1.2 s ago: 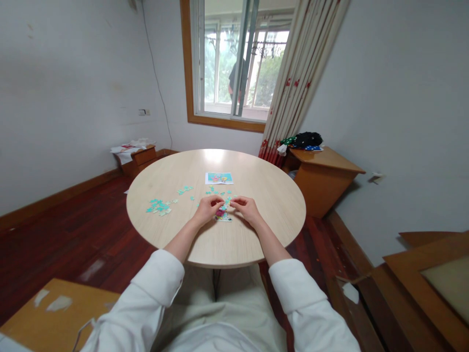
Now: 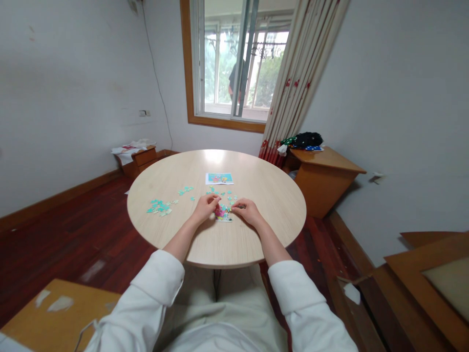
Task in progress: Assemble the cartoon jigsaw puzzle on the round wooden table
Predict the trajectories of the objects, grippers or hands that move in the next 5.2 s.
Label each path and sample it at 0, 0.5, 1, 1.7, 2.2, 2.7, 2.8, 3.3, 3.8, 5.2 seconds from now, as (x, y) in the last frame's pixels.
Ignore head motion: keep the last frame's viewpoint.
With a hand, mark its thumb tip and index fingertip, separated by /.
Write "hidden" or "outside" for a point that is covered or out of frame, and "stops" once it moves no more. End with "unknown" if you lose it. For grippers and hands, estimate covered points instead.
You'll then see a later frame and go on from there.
left hand: (222, 198)/(221, 202) (222, 199)/(221, 203) (222, 199)/(221, 203) (221, 199)/(221, 203) (209, 192)/(210, 197) (201, 191)/(200, 192) stops
right hand: (231, 209)/(232, 209) (231, 210)/(231, 211) (230, 210)/(227, 211) (234, 210)/(228, 213) (250, 200)/(243, 202) (251, 200)/(245, 201) (252, 200)/(246, 201) (252, 201)/(248, 200) (254, 200)/(251, 196) (251, 202)/(253, 203)

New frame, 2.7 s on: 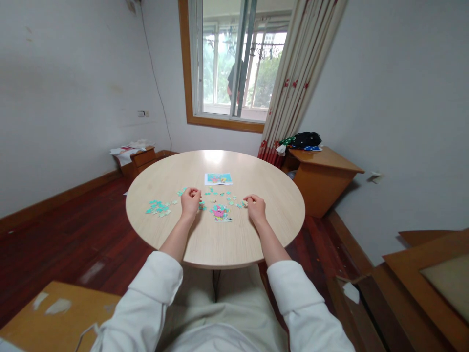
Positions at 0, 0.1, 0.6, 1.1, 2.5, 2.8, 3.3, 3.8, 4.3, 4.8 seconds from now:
left hand: (200, 191)/(198, 193) (198, 191)/(197, 192) (194, 192)/(193, 191) (196, 193)/(195, 192) (197, 193)/(196, 193) (198, 193)/(197, 193) (198, 194)/(198, 193) (197, 200)/(200, 198) (201, 203)/(206, 202) (203, 201)/(209, 202)

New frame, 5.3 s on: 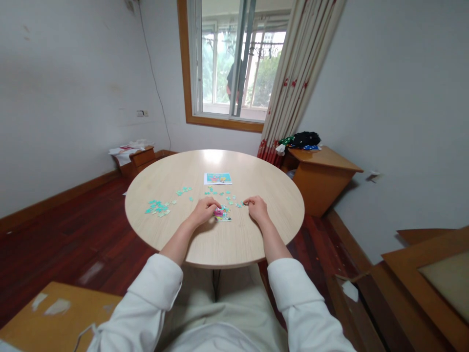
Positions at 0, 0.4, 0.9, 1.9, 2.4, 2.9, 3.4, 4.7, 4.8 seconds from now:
small teal jigsaw piece: (239, 205) (239, 205) (239, 205) (239, 205) (239, 205) (256, 191) (259, 191) (240, 198) (238, 198)
right hand: (251, 203)/(243, 203) (246, 204)/(242, 204) (244, 205)/(241, 203) (243, 204)/(243, 203) (242, 205)/(242, 205) (254, 191)/(256, 189) (257, 191)/(261, 188) (240, 198)/(239, 197) (239, 199)/(238, 197)

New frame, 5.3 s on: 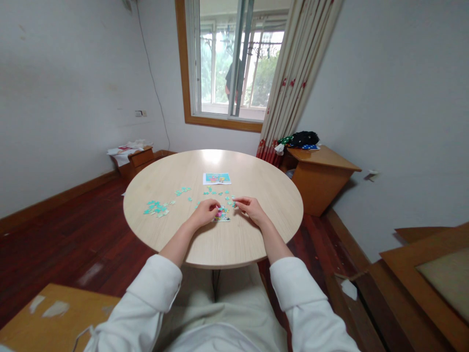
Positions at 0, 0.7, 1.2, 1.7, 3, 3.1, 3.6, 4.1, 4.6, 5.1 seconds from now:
small teal jigsaw piece: (233, 201) (226, 208) stops
right hand: (235, 204)/(233, 201) (227, 211)/(226, 209) (227, 212)/(224, 211) stops

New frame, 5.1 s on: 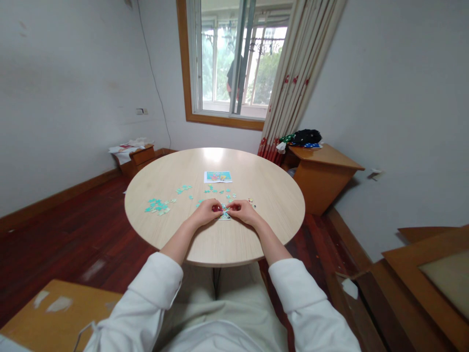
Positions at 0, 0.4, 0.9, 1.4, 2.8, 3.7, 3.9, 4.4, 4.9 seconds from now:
left hand: (222, 213)/(222, 213) (222, 213)/(222, 213) (222, 213)/(222, 212) (222, 213)/(222, 212) (222, 211)/(222, 212) (222, 210)/(224, 213) (222, 210)/(223, 213) (221, 207)/(222, 212) (209, 199)/(214, 200)
right hand: (226, 212)/(226, 210) (227, 212)/(225, 210) (227, 213)/(226, 211) (227, 213)/(226, 211) (227, 213)/(227, 212) (235, 207)/(232, 206) (244, 200)/(239, 197) (260, 199)/(254, 196) (243, 203)/(241, 203)

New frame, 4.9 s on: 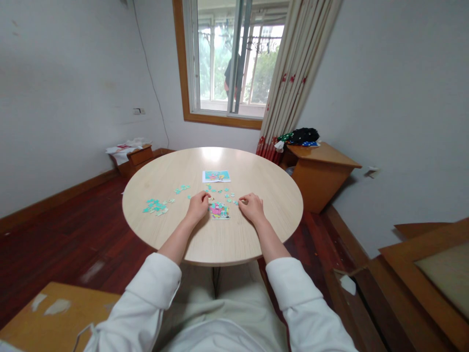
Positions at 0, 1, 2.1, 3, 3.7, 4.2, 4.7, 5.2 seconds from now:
left hand: (206, 198)/(211, 199) (204, 198)/(210, 198) (200, 195)/(204, 195) (199, 193)/(201, 191) (202, 193)/(203, 194) (202, 193)/(204, 194) (211, 199)/(211, 199) (213, 202)/(214, 203)
right hand: (240, 201)/(239, 202) (241, 205)/(238, 203) (240, 204)/(238, 204) (242, 204)/(239, 204) (242, 202)/(240, 203) (242, 202)/(240, 203) (240, 201)/(237, 200) (235, 196)/(231, 196)

